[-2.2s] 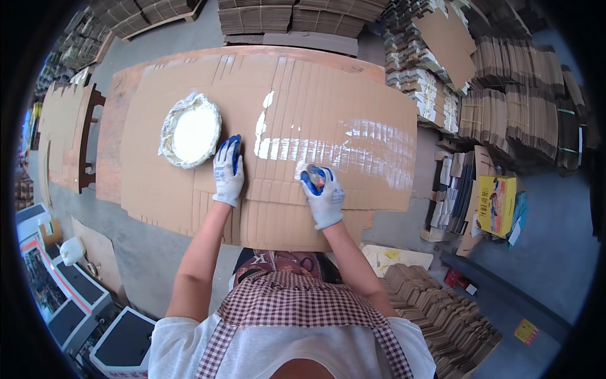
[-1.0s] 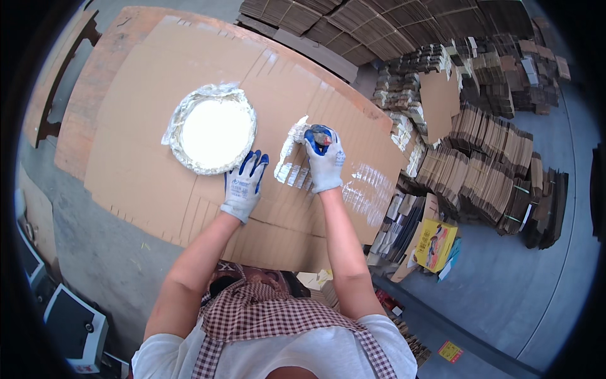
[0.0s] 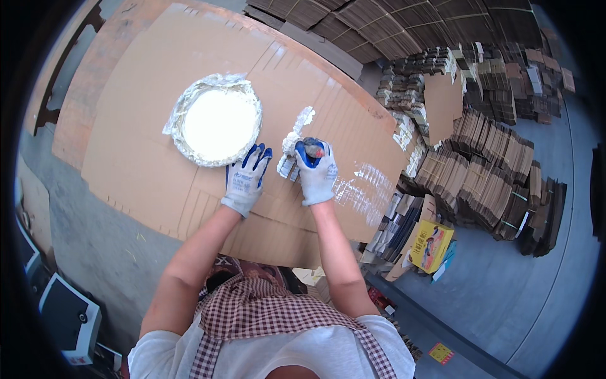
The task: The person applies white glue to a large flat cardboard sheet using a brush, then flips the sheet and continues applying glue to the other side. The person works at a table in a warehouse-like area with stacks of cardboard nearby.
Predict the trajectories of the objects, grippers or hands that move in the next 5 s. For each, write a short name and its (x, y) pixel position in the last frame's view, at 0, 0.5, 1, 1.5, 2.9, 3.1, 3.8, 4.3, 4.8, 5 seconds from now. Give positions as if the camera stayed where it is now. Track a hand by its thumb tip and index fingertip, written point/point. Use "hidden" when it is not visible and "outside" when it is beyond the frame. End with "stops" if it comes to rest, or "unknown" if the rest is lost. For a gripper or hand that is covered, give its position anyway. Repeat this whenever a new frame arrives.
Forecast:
glue brush with red-tipped handle: (307, 149) (294, 183) (283, 196) (291, 188) (301, 178) (322, 167) (332, 143) (333, 141) (332, 132) (333, 130)
right hand: (299, 148)/(312, 140) (285, 185)/(296, 174) (275, 200)/(287, 188) (285, 191)/(298, 177) (294, 179)/(307, 166) (310, 169)/(324, 156) (323, 144)/(336, 137) (325, 139)/(339, 133) (325, 131)/(337, 129) (331, 131)/(344, 132)

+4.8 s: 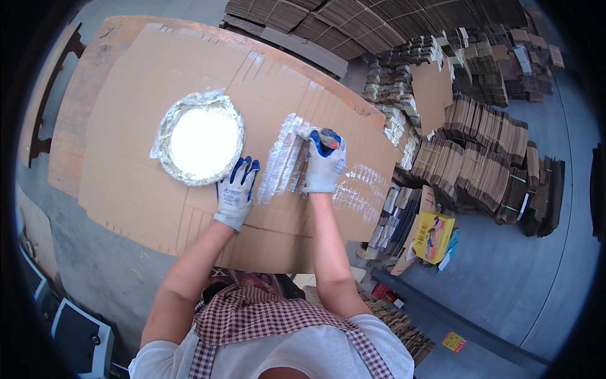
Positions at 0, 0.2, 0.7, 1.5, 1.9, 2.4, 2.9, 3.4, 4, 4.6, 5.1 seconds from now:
glue brush with red-tipped handle: (319, 137) (321, 134) (350, 149) (320, 147) (330, 175) (307, 204) (311, 215) (321, 222) (326, 192) (312, 187) (307, 175)
right hand: (312, 137)/(324, 133) (319, 136)/(332, 135) (345, 145)/(356, 150) (312, 147)/(325, 145) (322, 176)/(336, 173) (297, 206)/(311, 198) (298, 217)/(316, 211) (313, 224)/(327, 217) (317, 195)/(331, 187) (310, 191)/(316, 177) (313, 183)/(318, 167)

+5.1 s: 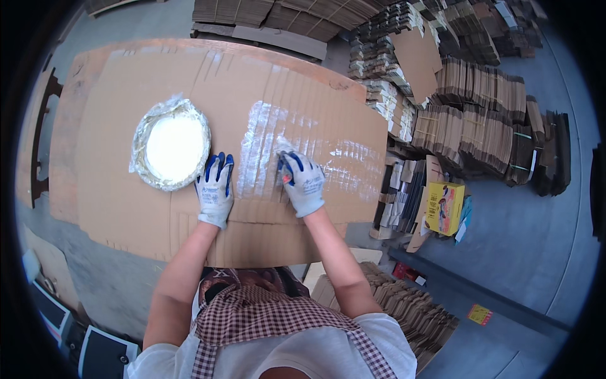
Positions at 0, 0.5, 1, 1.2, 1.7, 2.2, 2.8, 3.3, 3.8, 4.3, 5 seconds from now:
glue brush with red-tipped handle: (285, 160) (329, 138) (325, 136) (297, 134) (317, 144) (346, 133) (337, 152) (344, 174) (309, 199) (274, 208) (274, 182)
right hand: (293, 167)/(295, 150) (324, 145)/(332, 134) (317, 138)/(331, 133) (293, 138)/(308, 130) (313, 146)/(325, 144) (340, 128)/(352, 131) (333, 152)/(345, 147) (332, 178)/(341, 170) (306, 209)/(308, 195) (282, 221)/(277, 208) (283, 190)/(281, 175)

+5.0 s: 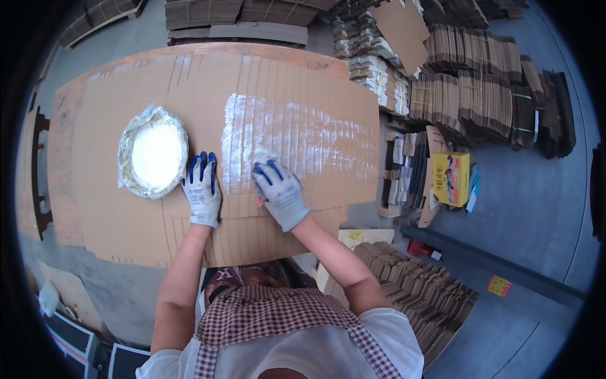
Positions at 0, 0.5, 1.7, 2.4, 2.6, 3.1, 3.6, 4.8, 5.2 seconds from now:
glue brush with red-tipped handle: (262, 173) (244, 178) (235, 141) (242, 119) (244, 116) (315, 119) (287, 110) (343, 116) (342, 127)
right hand: (272, 180)/(267, 165) (255, 188)/(250, 175) (244, 157)/(236, 140) (246, 132)/(241, 114) (244, 129)/(240, 112) (308, 126)/(318, 116) (283, 113)/(299, 108) (343, 114)/(355, 114) (339, 128)/(351, 124)

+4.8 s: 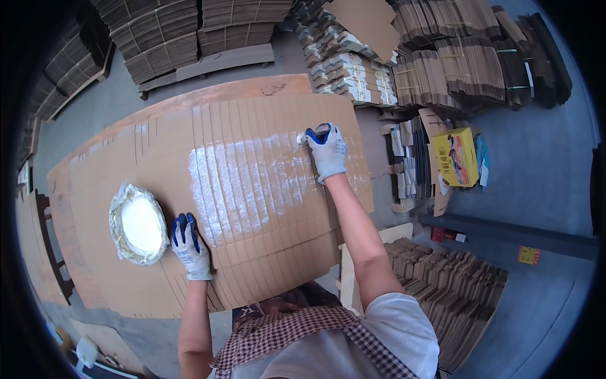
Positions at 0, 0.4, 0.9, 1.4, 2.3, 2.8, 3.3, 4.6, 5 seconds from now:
glue brush with red-tipped handle: (314, 135) (315, 147) (326, 162) (343, 141) (337, 142) (355, 142) (361, 132) (183, 226) (144, 219)
left hand: (192, 233)/(190, 216) (191, 232)/(188, 217) (299, 260)/(295, 239) (335, 244)/(334, 223) (335, 245)/(335, 224) (335, 245)/(335, 224) (335, 243)/(334, 223) (213, 273)/(201, 257) (209, 268)/(200, 255)
right hand: (314, 133)/(327, 129) (313, 150)/(325, 141) (317, 166)/(327, 155) (335, 139)/(346, 137) (336, 144)/(339, 133) (352, 152)/(353, 141) (354, 129)/(364, 129) (186, 238)/(183, 216) (138, 231)/(146, 207)

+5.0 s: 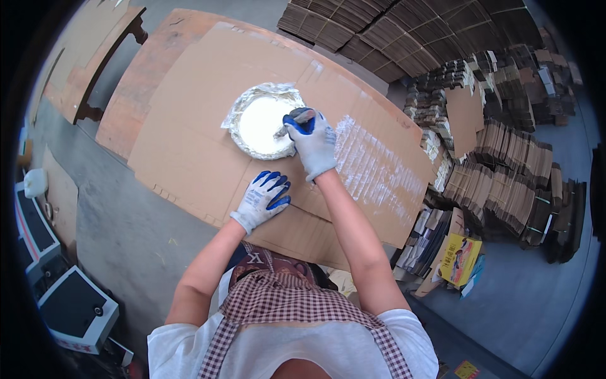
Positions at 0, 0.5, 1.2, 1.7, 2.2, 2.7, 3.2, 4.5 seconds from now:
glue brush with red-tipped handle: (294, 122) (317, 142) (371, 219) (370, 213) (396, 230) (377, 214) (372, 203) (420, 208)
left hand: (287, 201)/(288, 186) (283, 202)/(286, 185) (339, 255)/(349, 241) (331, 251)/(341, 236) (338, 251)/(348, 237) (340, 257)/(351, 242) (351, 256)/(362, 240) (356, 256)/(365, 242)
right hand: (283, 124)/(300, 117) (322, 133)/(315, 134) (366, 217)/(378, 215) (361, 222)/(371, 209) (385, 234)/(394, 226) (367, 226)/(374, 214) (363, 212)/(368, 201) (415, 205)/(422, 204)

